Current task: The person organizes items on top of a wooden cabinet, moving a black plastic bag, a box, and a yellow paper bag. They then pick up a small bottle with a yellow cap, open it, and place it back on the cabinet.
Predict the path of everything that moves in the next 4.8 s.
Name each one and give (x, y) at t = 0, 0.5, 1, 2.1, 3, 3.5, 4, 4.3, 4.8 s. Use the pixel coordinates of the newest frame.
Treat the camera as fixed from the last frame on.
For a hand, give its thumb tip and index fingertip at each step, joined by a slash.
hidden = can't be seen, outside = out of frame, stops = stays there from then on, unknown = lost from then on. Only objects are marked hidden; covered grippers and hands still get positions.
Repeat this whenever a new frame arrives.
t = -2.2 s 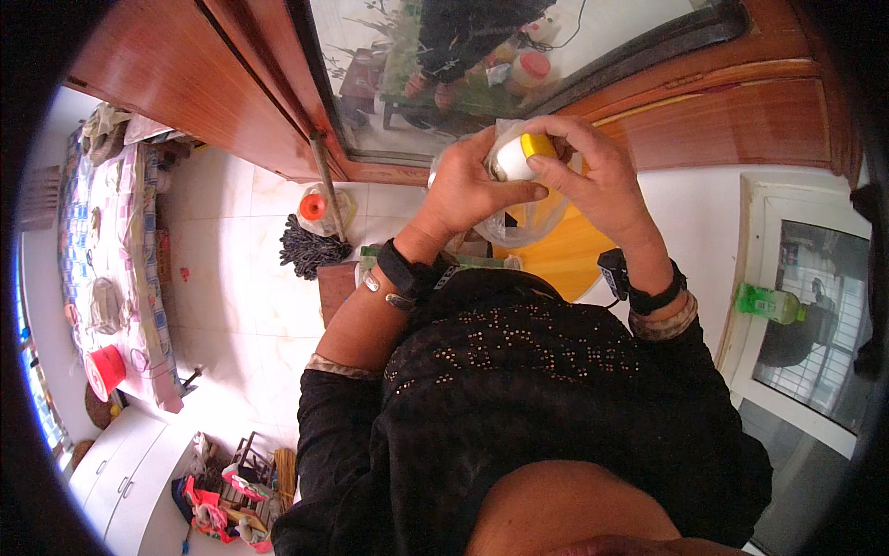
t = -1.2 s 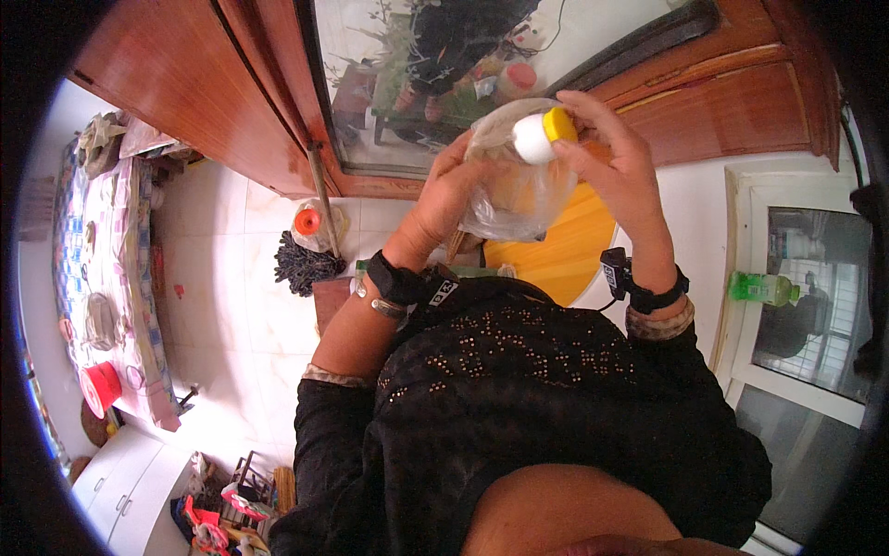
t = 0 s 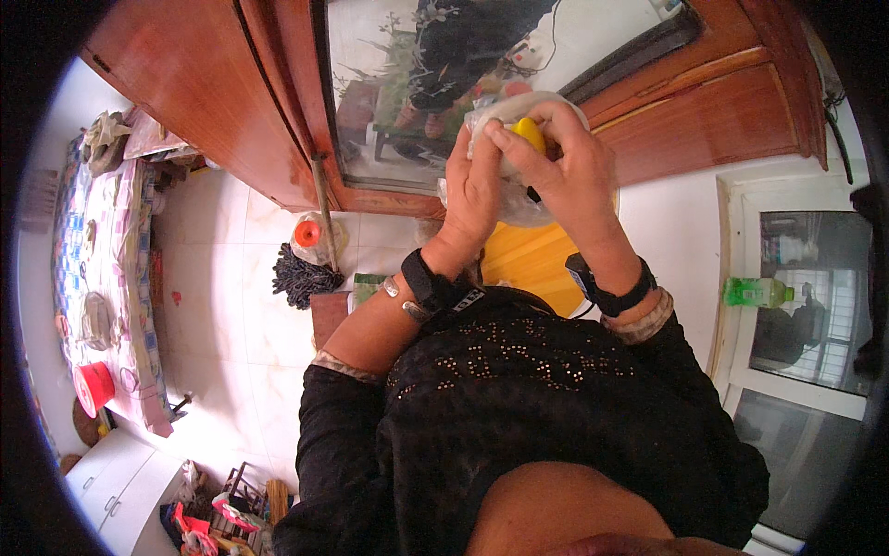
small white bottle: (508, 150) (506, 164) (509, 180) (488, 157) (610, 178) (612, 191) (650, 254) (706, 367) (571, 170)
yellow bottle cap: (528, 138) (533, 153) (570, 162) (584, 156) (686, 186) (683, 194) (752, 260) (769, 335) (674, 173)
clear plastic bag: (517, 188) (537, 217) (543, 237) (505, 240) (599, 252) (600, 261) (618, 299) (732, 241) (580, 258)
left hand: (491, 130)/(505, 120) (487, 124)/(532, 137) (521, 176)/(531, 143) (496, 102)/(511, 119) (628, 214)/(635, 156) (622, 234)/(638, 169) (677, 218)/(687, 197) (739, 308)/(749, 280) (594, 213)/(585, 134)
right hand: (496, 143)/(532, 124) (539, 176)/(521, 135) (573, 196)/(565, 128) (570, 205)/(588, 123) (671, 222)/(696, 148) (664, 233)/(689, 157) (759, 352)/(779, 218) (741, 405)/(791, 280) (679, 221)/(679, 131)

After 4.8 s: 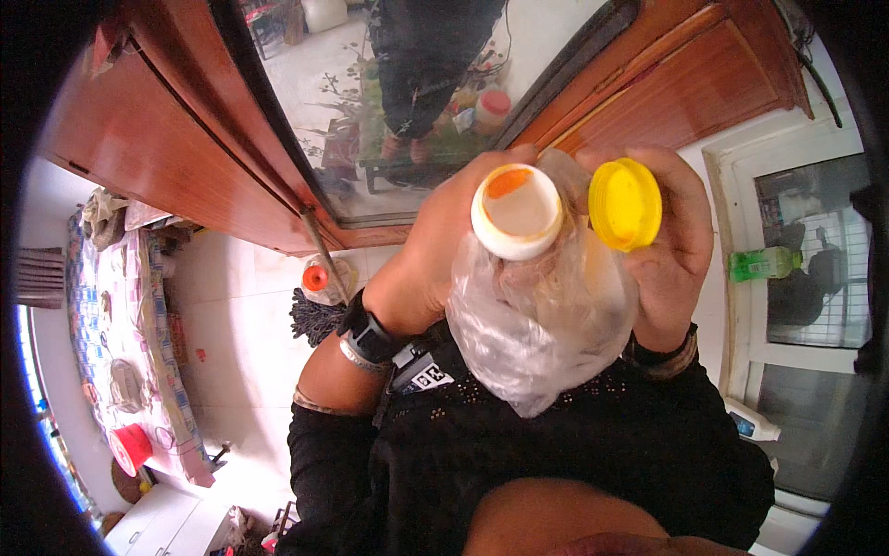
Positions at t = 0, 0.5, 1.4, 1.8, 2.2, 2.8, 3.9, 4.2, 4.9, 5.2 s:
small white bottle: (517, 213) (546, 217) (537, 206) (529, 189) (526, 179) (511, 164) (588, 150) (549, 157) (497, 164) (492, 160)
yellow bottle cap: (625, 204) (597, 204) (569, 205) (558, 183) (552, 175) (535, 160) (609, 127) (575, 146) (506, 159) (501, 154)
clear plastic bag: (539, 309) (554, 306) (539, 276) (539, 249) (537, 237) (524, 222) (530, 191) (507, 150) (512, 117) (458, 118)
left hand: (546, 259)/(530, 165) (552, 179)/(567, 173) (523, 141)/(564, 181) (515, 127)/(556, 158) (510, 121)/(548, 146) (498, 108)/(542, 137) (509, 142)/(517, 130) (489, 125)/(492, 109) (500, 110)/(493, 87) (427, 72)/(441, 65)
right hand: (633, 269)/(630, 144) (585, 254)/(592, 157) (575, 241)/(563, 179) (552, 225)/(560, 137) (542, 214)/(544, 128) (526, 194)/(529, 113) (615, 149)/(609, 98) (569, 174)/(568, 128) (502, 180)/(501, 127) (484, 187)/(459, 150)

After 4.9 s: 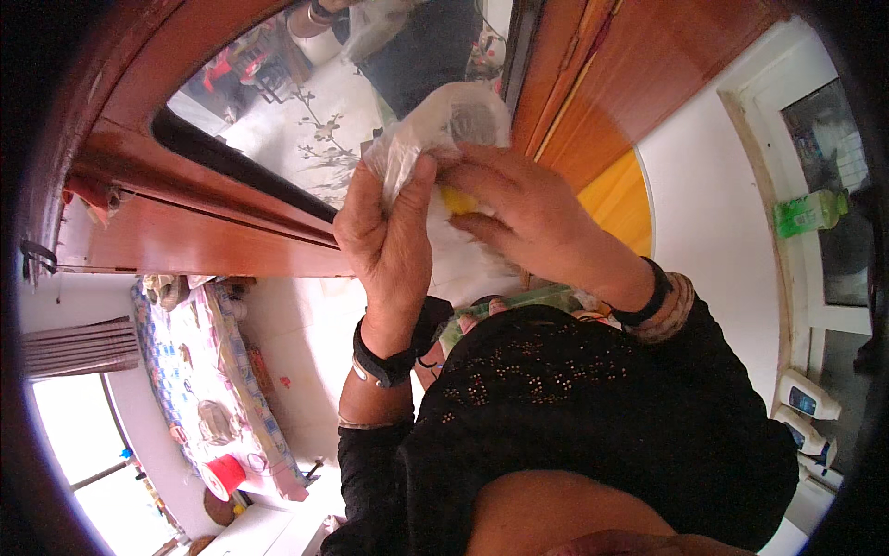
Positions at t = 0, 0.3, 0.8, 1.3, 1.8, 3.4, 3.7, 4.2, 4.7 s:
small white bottle: (450, 208) (439, 208) (420, 207) (434, 165) hidden hidden hidden hidden hidden
yellow bottle cap: (458, 200) (448, 198) (428, 195) (434, 146) hidden hidden hidden hidden hidden
clear plastic bag: (444, 160) (397, 178) (388, 185) (418, 152) (474, 147) hidden hidden hidden hidden
left hand: (419, 166)/(407, 143) (335, 165)/(355, 142) (271, 190)/(307, 145) (308, 176)/(333, 150) (452, 135)/(460, 101) (429, 210)/(424, 172) (406, 222)/(403, 197) (428, 217)/(429, 199) (442, 233)/(443, 217)
right hand: (464, 219)/(439, 172) (455, 226)/(419, 198) (430, 234)/(401, 171) (517, 159)/(477, 134) (488, 119)/(438, 89) unknown

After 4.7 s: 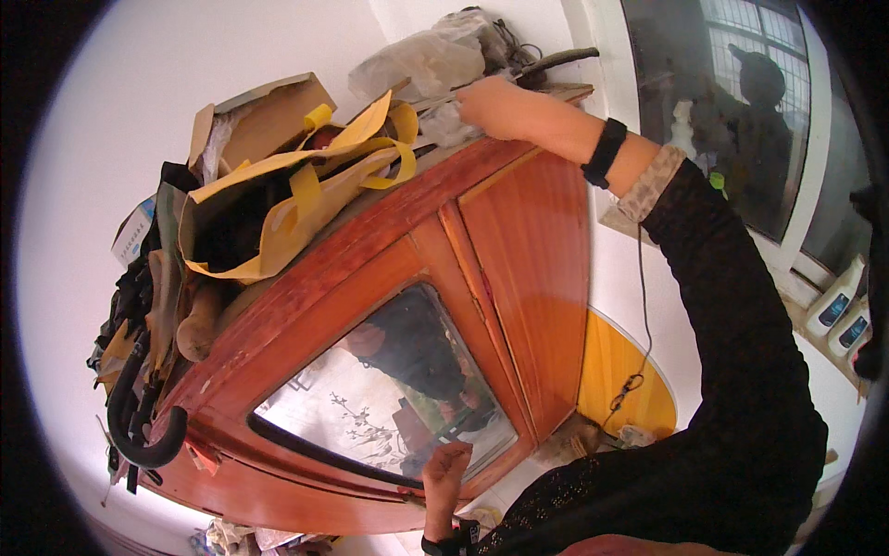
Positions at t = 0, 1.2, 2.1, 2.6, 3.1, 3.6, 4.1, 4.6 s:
left hand: (467, 456)/(464, 446) (478, 463)/(476, 454) (348, 496)/(338, 490) (322, 454)/(306, 446) (357, 419)/(333, 405) (351, 408)/(333, 403) (408, 477)/(397, 476) (437, 486)/(428, 496)
right hand: (484, 113)/(473, 114) (422, 107)/(407, 95) (605, 230)/(595, 223) (629, 261)/(595, 282) (670, 233)/(672, 211) (669, 242)/(671, 216) (680, 235)/(682, 213) (688, 226)/(688, 206)

